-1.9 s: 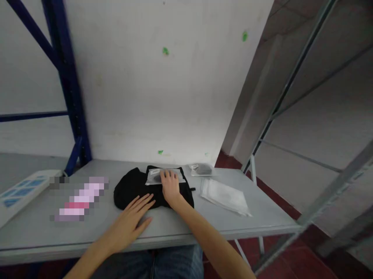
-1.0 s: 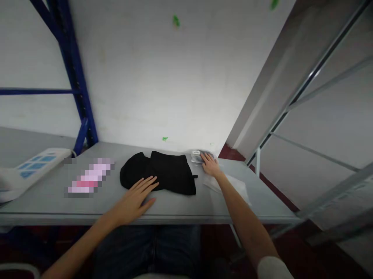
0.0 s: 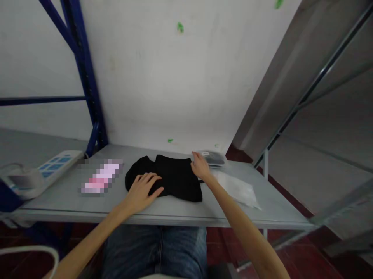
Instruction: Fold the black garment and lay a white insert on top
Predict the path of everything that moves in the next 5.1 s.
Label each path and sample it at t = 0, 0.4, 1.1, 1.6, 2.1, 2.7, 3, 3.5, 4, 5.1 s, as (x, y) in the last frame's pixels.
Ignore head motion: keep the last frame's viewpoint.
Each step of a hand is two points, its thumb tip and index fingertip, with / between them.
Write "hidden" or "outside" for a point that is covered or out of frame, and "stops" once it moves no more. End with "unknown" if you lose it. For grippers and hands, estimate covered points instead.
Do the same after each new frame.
left hand: (162, 187)/(162, 180) (159, 156)/(158, 154) (149, 172)/(156, 171) (141, 160)/(143, 158) (130, 168)/(137, 170) (128, 186)/(130, 186) (136, 167)/(135, 166) (136, 168)/(129, 168) unknown
right hand: (194, 161)/(192, 151) (188, 163)/(187, 159) (197, 178)/(190, 176) (192, 188)/(187, 183) (199, 201)/(194, 197) (201, 195)/(197, 194) (200, 175)/(198, 176) (197, 171)/(195, 168) (158, 179)/(160, 168) (183, 180)/(183, 170)

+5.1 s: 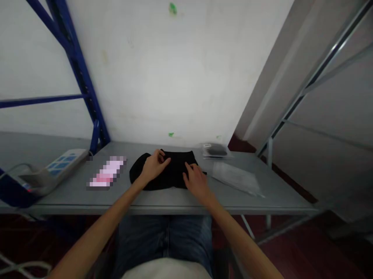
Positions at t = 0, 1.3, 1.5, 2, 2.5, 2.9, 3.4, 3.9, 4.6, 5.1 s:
black garment: (174, 170) (188, 166) (189, 172) (184, 172) (184, 173) (188, 173) (192, 173) (189, 175) (184, 176) (184, 176)
translucent white plastic bag: (237, 177) (237, 177) (237, 177) (237, 177) (237, 177) (236, 176) (233, 174) (191, 155) (175, 159) (171, 160)
left hand: (171, 160)/(166, 157) (181, 161)/(184, 157) (187, 170)/(190, 163) (171, 171)/(174, 169) (169, 174)/(169, 170) (177, 176)/(180, 162) (186, 176)/(190, 169) (186, 175)/(183, 157) (159, 164)/(160, 165) (174, 168)/(176, 161)
right hand: (186, 172)/(185, 162) (179, 179)/(180, 171) (196, 175)/(194, 176) (190, 165)/(188, 166) (198, 168)/(199, 164) (228, 182)/(229, 174) (230, 175)/(228, 175) (188, 165)/(184, 162) (195, 167)/(192, 162) (192, 166)/(189, 164)

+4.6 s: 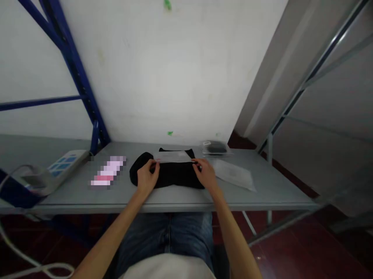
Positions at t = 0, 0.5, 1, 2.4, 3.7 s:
left hand: (158, 163)/(159, 163) (173, 166)/(175, 159) (183, 165)/(185, 165) (166, 170)/(165, 167) (166, 162)/(169, 152)
right hand: (195, 164)/(192, 160) (192, 164)/(188, 161) (188, 165)/(185, 163) (199, 158)/(197, 159) (178, 160)/(177, 152)

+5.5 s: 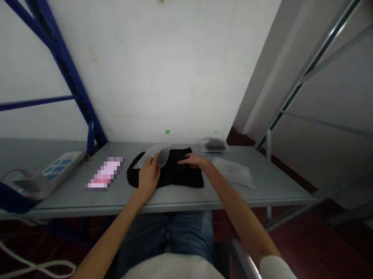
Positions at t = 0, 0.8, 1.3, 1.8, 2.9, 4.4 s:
translucent white plastic bag: (153, 156) (156, 156) (158, 158) (160, 159) (163, 159) (174, 162)
left hand: (156, 165)/(158, 154) (163, 168)/(165, 155) (167, 170)/(168, 154) (168, 172)/(170, 156) (169, 173)/(176, 159) (153, 171)/(157, 168)

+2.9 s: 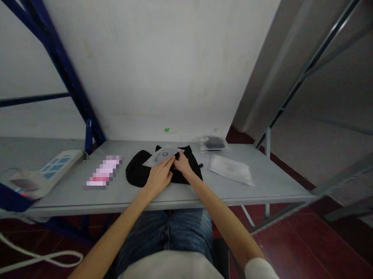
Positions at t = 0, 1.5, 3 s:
translucent white plastic bag: (162, 157) (173, 159) (175, 160)
left hand: (168, 171)/(176, 157) (153, 169)/(157, 166) (163, 160)/(159, 166)
right hand: (172, 157)/(173, 152) (164, 171)/(164, 166) (193, 160)/(194, 167)

